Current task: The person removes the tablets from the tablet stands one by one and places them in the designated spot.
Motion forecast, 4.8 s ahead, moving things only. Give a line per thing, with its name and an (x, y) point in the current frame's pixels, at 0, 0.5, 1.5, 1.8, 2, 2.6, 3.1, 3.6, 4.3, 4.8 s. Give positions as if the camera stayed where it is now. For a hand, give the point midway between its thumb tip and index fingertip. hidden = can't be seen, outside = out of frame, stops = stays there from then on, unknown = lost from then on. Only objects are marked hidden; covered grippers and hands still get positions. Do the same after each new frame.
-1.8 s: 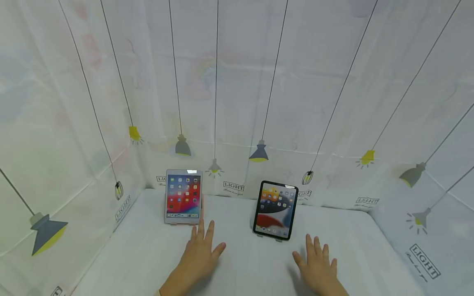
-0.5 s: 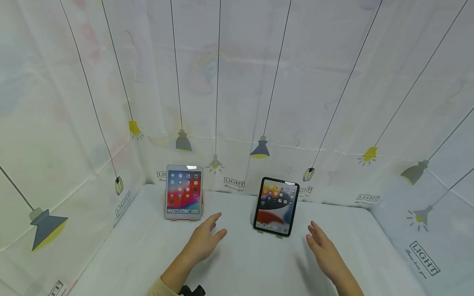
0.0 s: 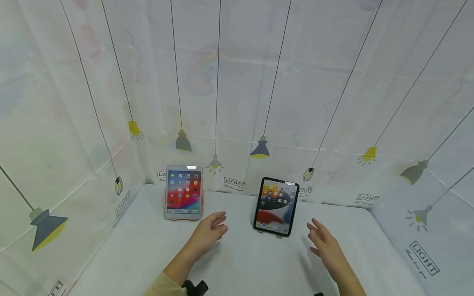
left hand: (233, 218) (237, 213) (244, 202) (247, 199) (248, 197) (253, 189) (257, 185) (261, 184) (263, 183) (267, 185)
right hand: (314, 221) (316, 217) (313, 208) (312, 205) (312, 203) (310, 198) (309, 196) (308, 193) (305, 192) (304, 194)

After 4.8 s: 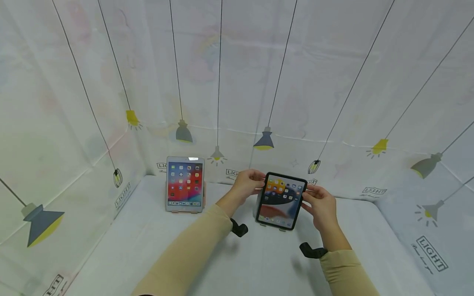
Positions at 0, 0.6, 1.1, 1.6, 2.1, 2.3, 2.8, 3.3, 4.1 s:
black tablet: (281, 201) (281, 201) (280, 201) (279, 207) (279, 215) (280, 219) (279, 227) (278, 237) (280, 253)
left hand: (270, 179) (271, 180) (270, 179) (269, 181) (269, 187) (270, 190) (268, 199) (267, 206) (267, 220)
right hand: (309, 188) (307, 188) (307, 187) (307, 191) (308, 198) (308, 201) (307, 208) (306, 216) (307, 229)

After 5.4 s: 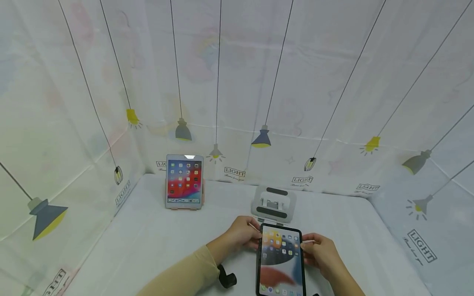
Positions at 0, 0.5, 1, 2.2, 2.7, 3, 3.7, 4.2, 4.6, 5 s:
black tablet: (281, 262) (282, 267) (284, 269) (279, 267) (269, 262) stops
left hand: (266, 232) (266, 234) (265, 236) (261, 237) (258, 234) (253, 229) (232, 216) (214, 209) (199, 204) (184, 203)
right hand: (305, 240) (304, 243) (304, 245) (305, 248) (304, 242) (304, 235) (286, 220) (276, 211) (263, 205) (251, 199)

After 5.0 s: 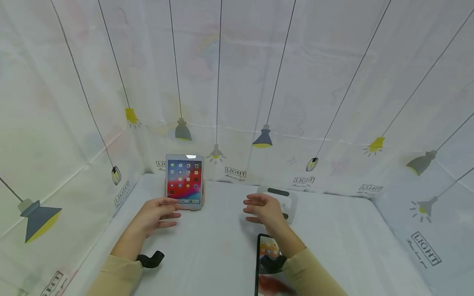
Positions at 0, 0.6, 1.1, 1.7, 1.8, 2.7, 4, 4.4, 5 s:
left hand: (184, 203) (168, 196) (163, 186) (163, 175) (163, 175) (170, 164) stops
right hand: (252, 200) (240, 193) (232, 184) (224, 177) (222, 176) (214, 168) (208, 169) stops

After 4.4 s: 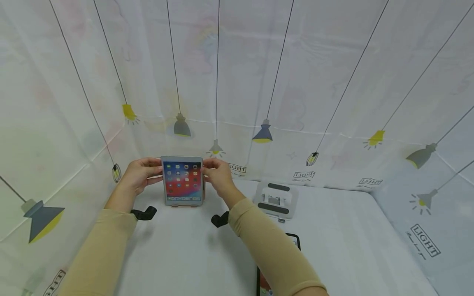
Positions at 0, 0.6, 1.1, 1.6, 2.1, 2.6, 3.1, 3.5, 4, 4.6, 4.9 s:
white tablet: (183, 181) (183, 180) (184, 184) (183, 192) (183, 198) (182, 205) (184, 214) (188, 221) (189, 229) (188, 239) (188, 242)
left hand: (172, 164) (172, 163) (173, 164) (173, 168) (175, 174) (175, 180) (178, 188) (182, 194) (183, 204) (184, 212) (183, 215)
right hand: (207, 166) (209, 165) (210, 166) (210, 171) (211, 177) (210, 184) (213, 190) (217, 196) (218, 204) (219, 213) (218, 216)

